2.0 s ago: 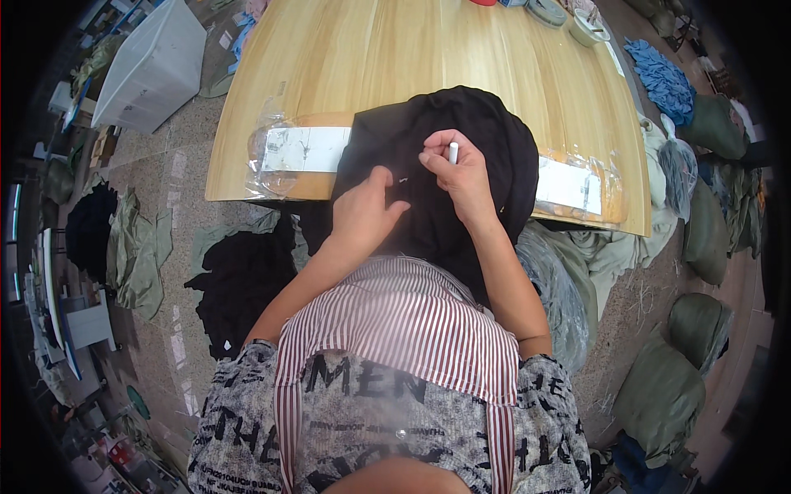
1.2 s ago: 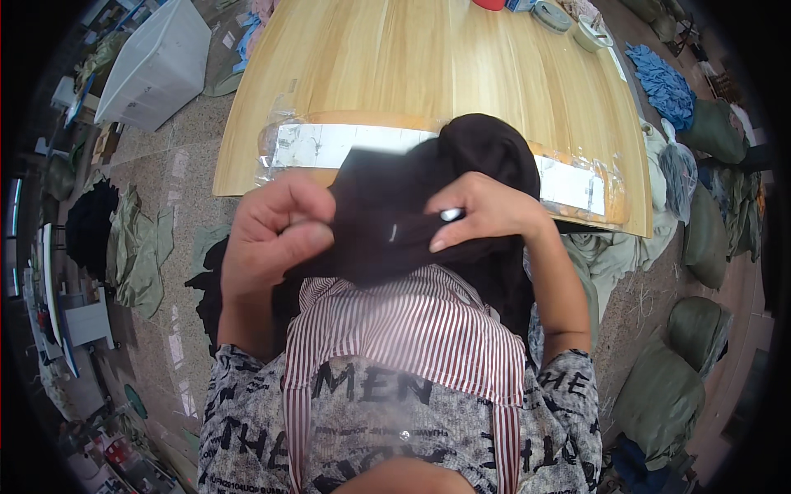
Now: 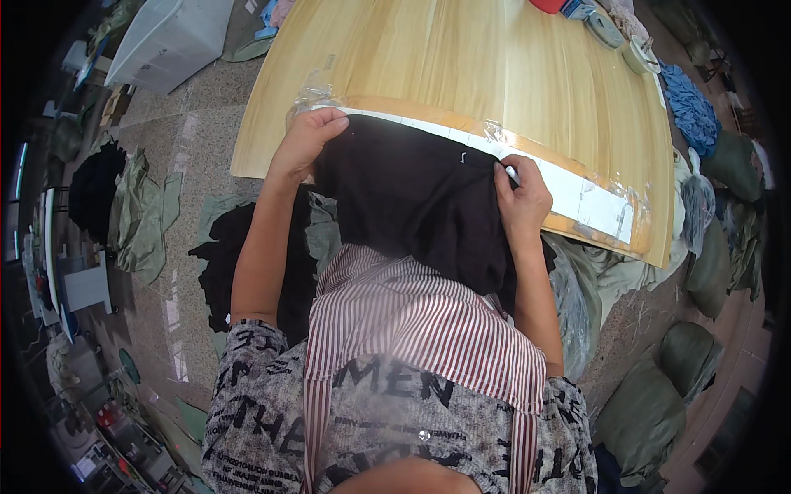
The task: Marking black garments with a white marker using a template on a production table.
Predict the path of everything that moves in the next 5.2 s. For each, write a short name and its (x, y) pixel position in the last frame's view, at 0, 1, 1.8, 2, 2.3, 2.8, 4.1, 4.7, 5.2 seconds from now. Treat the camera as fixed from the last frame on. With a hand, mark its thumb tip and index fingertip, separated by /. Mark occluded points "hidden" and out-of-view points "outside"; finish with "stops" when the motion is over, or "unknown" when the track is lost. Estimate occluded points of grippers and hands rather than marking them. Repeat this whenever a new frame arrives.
white marker: (512, 175) (481, 168) (443, 125) (421, 127) (450, 109) (468, 210) hidden (479, 168) (481, 162)
black garment: (414, 198) (437, 212) (412, 195) (405, 193) (415, 206) (455, 234) (640, 124) (504, 113) (506, 114)
left hand: (346, 124)/(349, 126) (451, 196)/(464, 169) (459, 197)/(465, 172) (459, 193)/(465, 165) (451, 186)/(455, 158) (430, 215)/(435, 212) unknown
right hand: (500, 165)/(506, 165) (499, 142)/(482, 151) (429, 129)/(432, 129) (410, 132)/(414, 130) (444, 108)/(442, 119) (454, 204)/(446, 215) (664, 29)/(684, 27) (484, 169)/(475, 163) (486, 163)/(476, 158)

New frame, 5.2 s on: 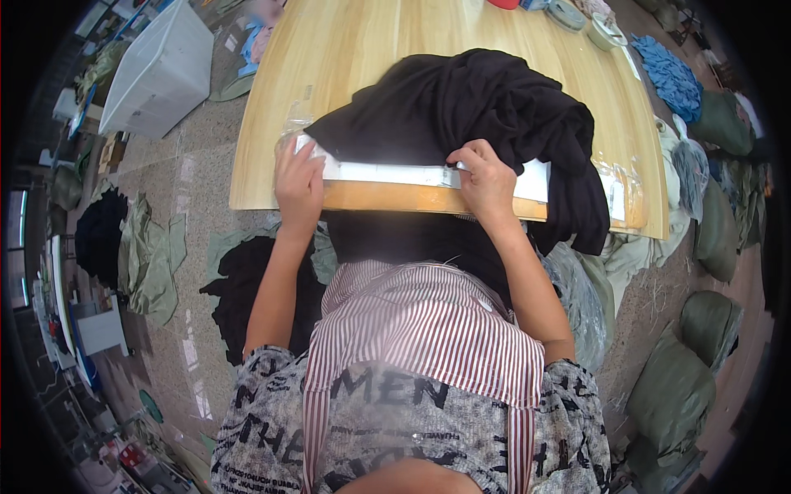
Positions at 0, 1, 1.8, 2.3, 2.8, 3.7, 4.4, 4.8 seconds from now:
white marker: (460, 165) (443, 160) (392, 152) (440, 188) (420, 236) hidden (492, 136) (483, 236)
black garment: (476, 114) (477, 113) (463, 111) (462, 98) (248, 288) hidden hidden hidden
black garment: (402, 237) (402, 237) (402, 237) (402, 237) (381, 236) (482, 174) (471, 186) (485, 208)
left hand: (320, 167)/(323, 163) (445, 218)/(434, 172) (449, 208)/(439, 170) (336, 46)/(348, 32) (303, 329)/(300, 328) (346, 119)/(364, 107) (392, 197)/(385, 172) (363, 199)/(362, 186)
right hand: (466, 166)/(455, 162) (432, 160)/(435, 157) (379, 159)/(383, 153) (440, 179)/(438, 180) (410, 248)/(411, 235) (623, 135)/(614, 125) (472, 141)/(470, 135) (463, 269)/(480, 239)

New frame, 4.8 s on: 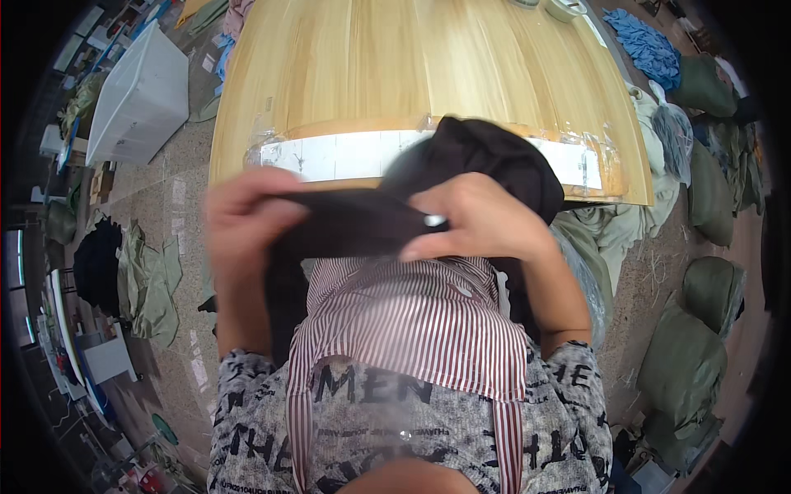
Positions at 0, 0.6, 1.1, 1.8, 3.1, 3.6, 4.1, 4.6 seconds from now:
white marker: (434, 221) (445, 173) (426, 159) (426, 157) (398, 145) (385, 128) (348, 135) (416, 188)
black garment: (426, 191) (355, 221) (357, 200) (392, 204) (360, 209) (353, 213) (345, 210) (360, 207)
left hand: (293, 202)/(293, 190) (285, 196)/(287, 189) (288, 170)/(290, 169) (387, 186)/(390, 171) (391, 190)/(400, 165) (396, 193)/(402, 168) (403, 185)/(404, 161) (366, 149)/(364, 144)
right hand: (416, 256)/(433, 224) (413, 173)/(409, 163) (420, 157)/(414, 152) (420, 156)/(416, 147) (389, 147)/(390, 144) (368, 139)/(372, 136) (346, 141)/(353, 137) (395, 165)/(386, 176)

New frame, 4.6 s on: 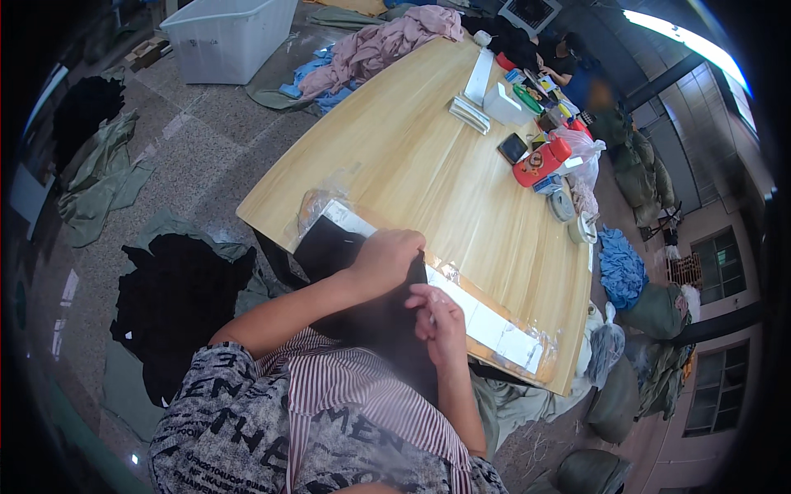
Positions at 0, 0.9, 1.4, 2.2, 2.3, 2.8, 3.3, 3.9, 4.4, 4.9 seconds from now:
white marker: (433, 319) (471, 358) (670, 258) (435, 297) (433, 297) (430, 292) (431, 293) (424, 278) (398, 256) (459, 287)
black garment: (377, 303) (416, 345) (580, 267) (465, 264) (467, 264) (476, 267) (475, 266) (475, 263) (467, 262) (476, 263)
left hand: (415, 267)/(415, 262) (402, 309)/(403, 307) (578, 157)/(583, 154) (339, 225)/(343, 223) (339, 226)/(342, 224) (385, 284)/(398, 271) (398, 315)/(414, 286) (402, 312)/(414, 286) (403, 311)/(411, 281) (410, 252)/(415, 244)
right hand: (431, 294)/(415, 296) (447, 359)/(447, 336) (650, 238)/(656, 231) (432, 300)/(429, 289) (431, 300)/(428, 289) (429, 292)/(426, 284) (435, 282)/(427, 283) (414, 275)/(420, 274) (390, 255)/(393, 249) (460, 275)/(451, 282)

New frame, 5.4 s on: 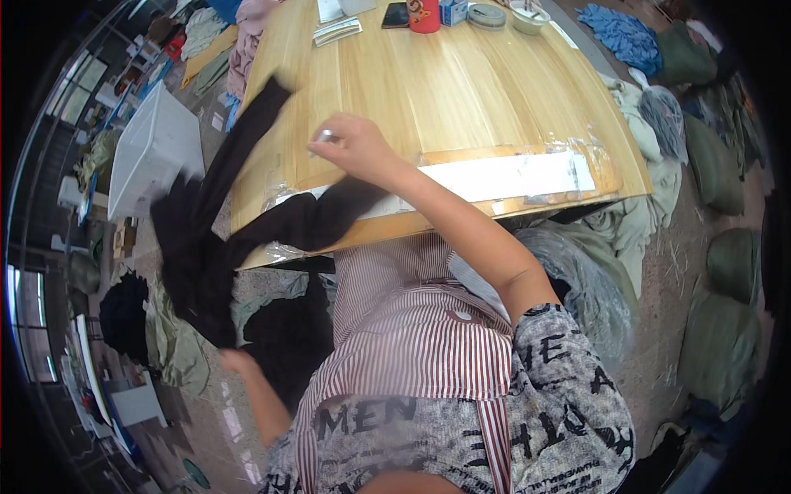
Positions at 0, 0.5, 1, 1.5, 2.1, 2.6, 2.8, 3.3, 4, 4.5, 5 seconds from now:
white marker: (324, 137) (382, 161) (573, 59) stops
black garment: (210, 241) (314, 247) (322, 262) (220, 297) hidden hidden hidden hidden hidden hidden hidden
navy garment: hidden hidden hidden hidden hidden hidden hidden hidden (578, 260) (589, 207) (535, 272)
dark brown-black garment: hidden hidden hidden hidden hidden hidden hidden hidden (717, 316) hidden (626, 303)
left hand: (228, 335)/(225, 339) (302, 341)/(298, 339) (316, 329)/(316, 316) (214, 382)/(208, 372) (332, 322)/(338, 322) (279, 278)/(284, 277) (261, 242)/(265, 240) (235, 225)/(236, 220) (285, 229)/(290, 218) (463, 196)/(491, 169) (453, 200)/(452, 194)
right hand: (317, 150)/(322, 146) (390, 152)/(389, 149) (334, 280)/(324, 265) (210, 355)/(177, 339) (490, 296)/(492, 290) (515, 289)/(519, 299) (523, 255)/(529, 267) (514, 273)/(520, 272) (552, 307)/(564, 264) (636, 279)/(624, 276) (581, 308)/(581, 310)

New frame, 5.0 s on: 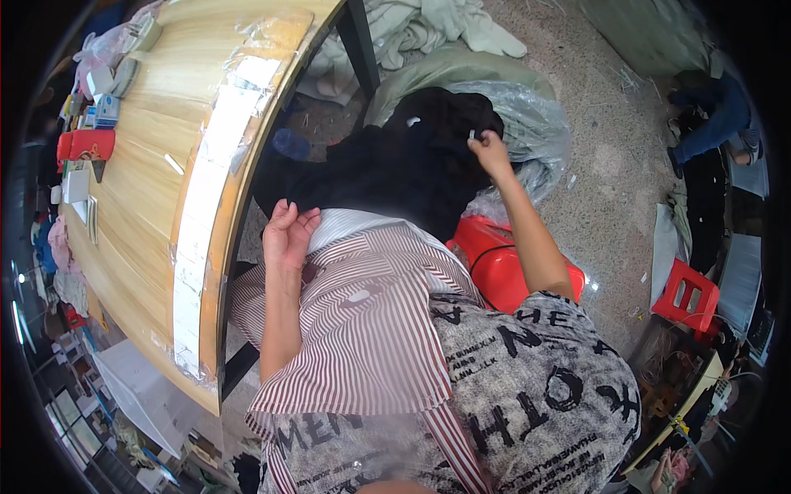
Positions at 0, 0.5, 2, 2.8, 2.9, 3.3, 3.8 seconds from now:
navy garment: (383, 173) (347, 179) (305, 275) (351, 216) stops
dark brown-black garment: (447, 123) (453, 137) (453, 137) (438, 85) (432, 81) (410, 154) (402, 148)
left hand: (288, 206)/(284, 205) (255, 233)/(255, 200) (214, 360)/(207, 341) (314, 179)/(310, 162) (343, 161)/(338, 144) (362, 154)/(369, 159) (328, 182)/(329, 169)
right hand: (460, 139)/(465, 137) (385, 179)/(374, 184) (317, 212)/(324, 217) (468, 67)/(450, 58) (468, 61)/(449, 51) (394, 239)/(385, 227) (389, 147)/(380, 164)

